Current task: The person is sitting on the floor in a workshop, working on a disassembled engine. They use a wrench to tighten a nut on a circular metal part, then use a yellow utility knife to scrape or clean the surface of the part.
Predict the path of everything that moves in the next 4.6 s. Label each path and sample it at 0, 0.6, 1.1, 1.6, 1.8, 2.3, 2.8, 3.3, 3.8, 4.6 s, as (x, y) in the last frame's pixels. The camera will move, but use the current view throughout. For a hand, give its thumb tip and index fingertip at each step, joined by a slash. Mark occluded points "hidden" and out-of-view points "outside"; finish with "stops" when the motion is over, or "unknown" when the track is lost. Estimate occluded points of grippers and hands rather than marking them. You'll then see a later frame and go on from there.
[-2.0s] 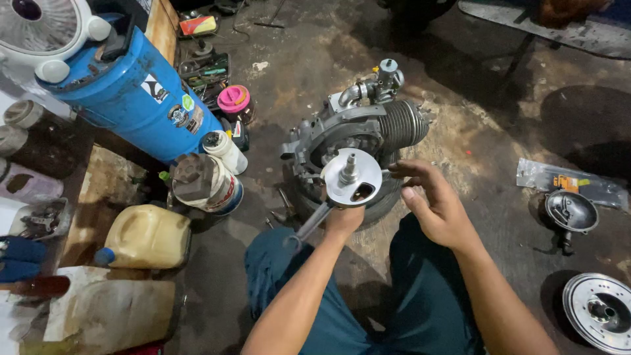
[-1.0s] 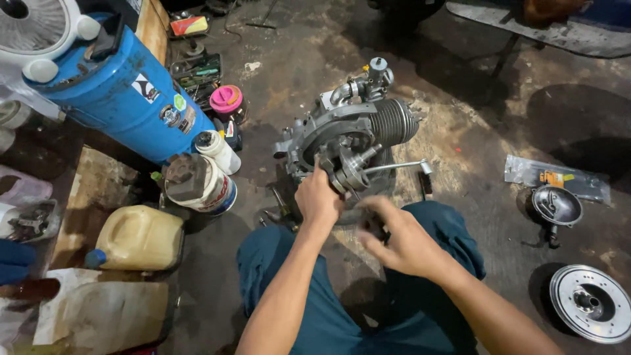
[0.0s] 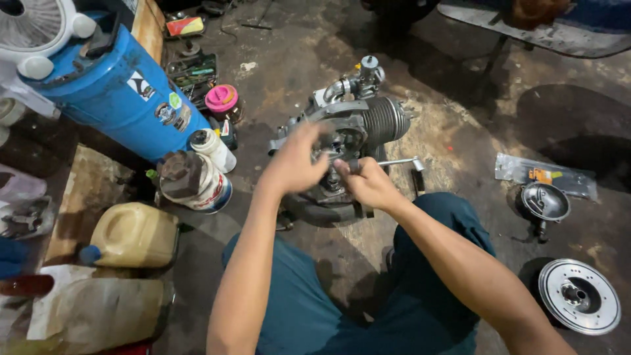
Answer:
steel crankshaft with connecting rod: (345, 187) (348, 212) (344, 213) (347, 211) (345, 213) (345, 216) (345, 211) (347, 208) (359, 187) (343, 201)
left hand: (329, 156)/(325, 130) (421, 142)/(416, 104) (418, 127)/(412, 85) (420, 149)/(416, 108) (414, 123)/(404, 83) (417, 140)/(411, 105) (418, 134)/(409, 99) (316, 96)/(328, 77) (375, 209)/(341, 190) (343, 208)/(335, 183)
right hand: (335, 165)/(349, 192) (344, 192)/(345, 197) (332, 198)/(331, 203) (355, 195)/(347, 196) (333, 198)/(328, 197) (336, 197)/(329, 193) (342, 186)/(346, 193) (331, 174)/(351, 198) (391, 139)/(398, 178) (395, 151)/(404, 187)

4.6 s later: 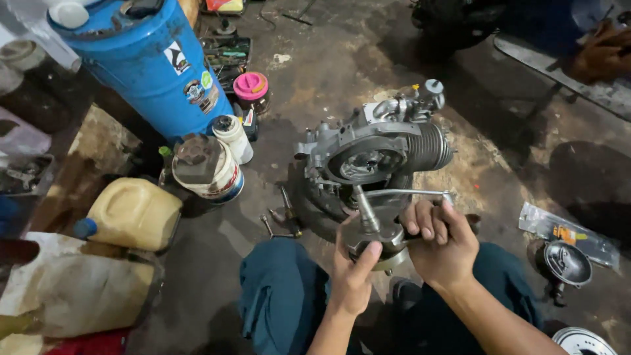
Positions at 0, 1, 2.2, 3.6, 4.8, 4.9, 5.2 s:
steel crankshaft with connecting rod: (375, 240) (368, 235) (364, 227) (390, 233) (449, 236) (457, 233) (470, 237)
round metal cover holding bolts: (567, 263) (567, 263) (567, 263) (567, 263) (567, 263) (567, 263) (551, 269)
left hand: (374, 248)/(366, 214) (368, 244)/(360, 210) (375, 250)/(341, 206) (395, 257)/(364, 205) (438, 214)/(464, 229) (450, 212)/(472, 231) (465, 219)/(482, 236)
right hand: (449, 201)/(452, 244) (442, 198)/(444, 241) (430, 195)/(430, 222) (406, 266)/(402, 254) (614, 291)/(611, 292) (561, 301)/(573, 311) (543, 311)/(554, 314)

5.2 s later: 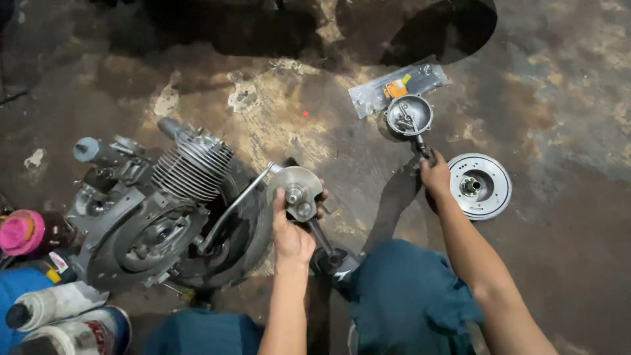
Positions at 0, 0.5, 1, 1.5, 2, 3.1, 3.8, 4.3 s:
steel crankshaft with connecting rod: (296, 194) (270, 214) (241, 241) (193, 282) (147, 329) outside outside outside
round metal cover holding bolts: (408, 116) (409, 118) (333, 148) (283, 214) (198, 283) (94, 294) (116, 288) (88, 309)
left hand: (276, 187)/(306, 180) (250, 205)/(272, 200) (218, 240)/(237, 232) (170, 292)/(189, 277) (123, 344)/(142, 329) outside outside outside
right hand: (423, 158)/(433, 150) (425, 161)/(424, 158) (377, 178)/(376, 180) (340, 205)/(340, 205) (256, 245)/(258, 244) (160, 282)/(164, 281) (182, 281)/(182, 275) (193, 302)/(188, 296)

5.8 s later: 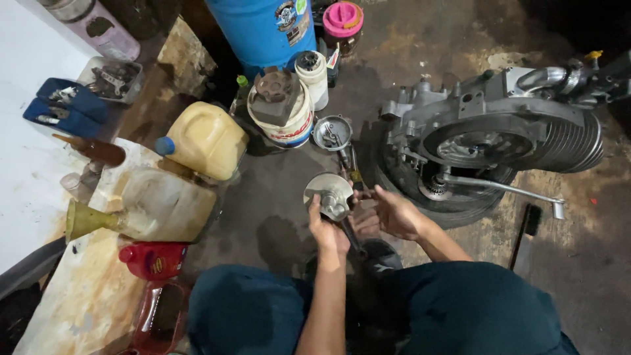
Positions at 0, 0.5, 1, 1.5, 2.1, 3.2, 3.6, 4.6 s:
steel crankshaft with connecting rod: (328, 197) (342, 197) (347, 194) (347, 196) (336, 198) (302, 203) (315, 199) (316, 196)
left hand: (312, 190)/(332, 183) (321, 189)/(337, 185) (314, 190)/(336, 176) (313, 199)/(340, 179) (300, 201)/(319, 182) (265, 205)/(301, 184) (287, 199)/(303, 186) (287, 198)/(305, 186)
right hand: (378, 184)/(356, 194) (384, 176)/(373, 144) (366, 205)/(347, 164) (368, 197)/(348, 168) (367, 169)/(349, 154) (374, 176)/(374, 169) (351, 191)/(345, 183) (346, 183)/(345, 180)

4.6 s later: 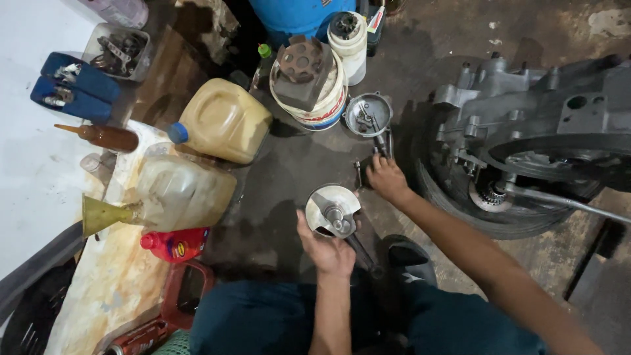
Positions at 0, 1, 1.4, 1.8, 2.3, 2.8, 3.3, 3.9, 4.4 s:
steel crankshaft with connecting rod: (333, 211) (360, 245) (374, 259) (370, 256) (372, 284) (371, 271) (369, 284) (374, 286) (368, 281)
small translucent oil bottle with thin nozzle: hidden (629, 180) outside (536, 317) (481, 294) (471, 330) (462, 324) (472, 317) (466, 318)
left hand: (297, 214)/(320, 196) (314, 247)/(353, 211) (310, 264)/(363, 227) (311, 257)/(353, 226) (302, 260)/(367, 264) (319, 255)/(359, 237) (312, 262)/(358, 263) (307, 255)/(374, 282) (308, 254)/(365, 262)
right hand: (372, 170)/(370, 166) (609, 187)/outside (571, 335)/outside (490, 296)/(548, 266) (438, 288)/(486, 258) (424, 316)/(472, 297) (416, 321)/(457, 304) (419, 309)/(458, 288) (415, 311)/(453, 289)

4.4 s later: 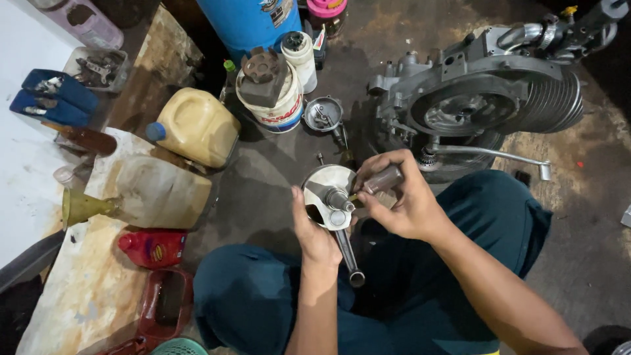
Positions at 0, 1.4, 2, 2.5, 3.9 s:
steel crankshaft with connecting rod: (330, 197) (325, 197) (309, 196) (287, 200) (325, 182)
small translucent oil bottle with thin nozzle: (382, 180) (382, 171) (381, 159) (441, 132) (372, 183)
left hand: (287, 182)/(327, 186) (283, 184)/(317, 180) (265, 185)/(296, 181) (255, 205)/(275, 188) (296, 179)/(319, 169)
right hand: (358, 196)/(376, 173) (363, 184)/(383, 155) (356, 168)/(377, 150) (438, 146)/(434, 121) (349, 143)/(343, 142)

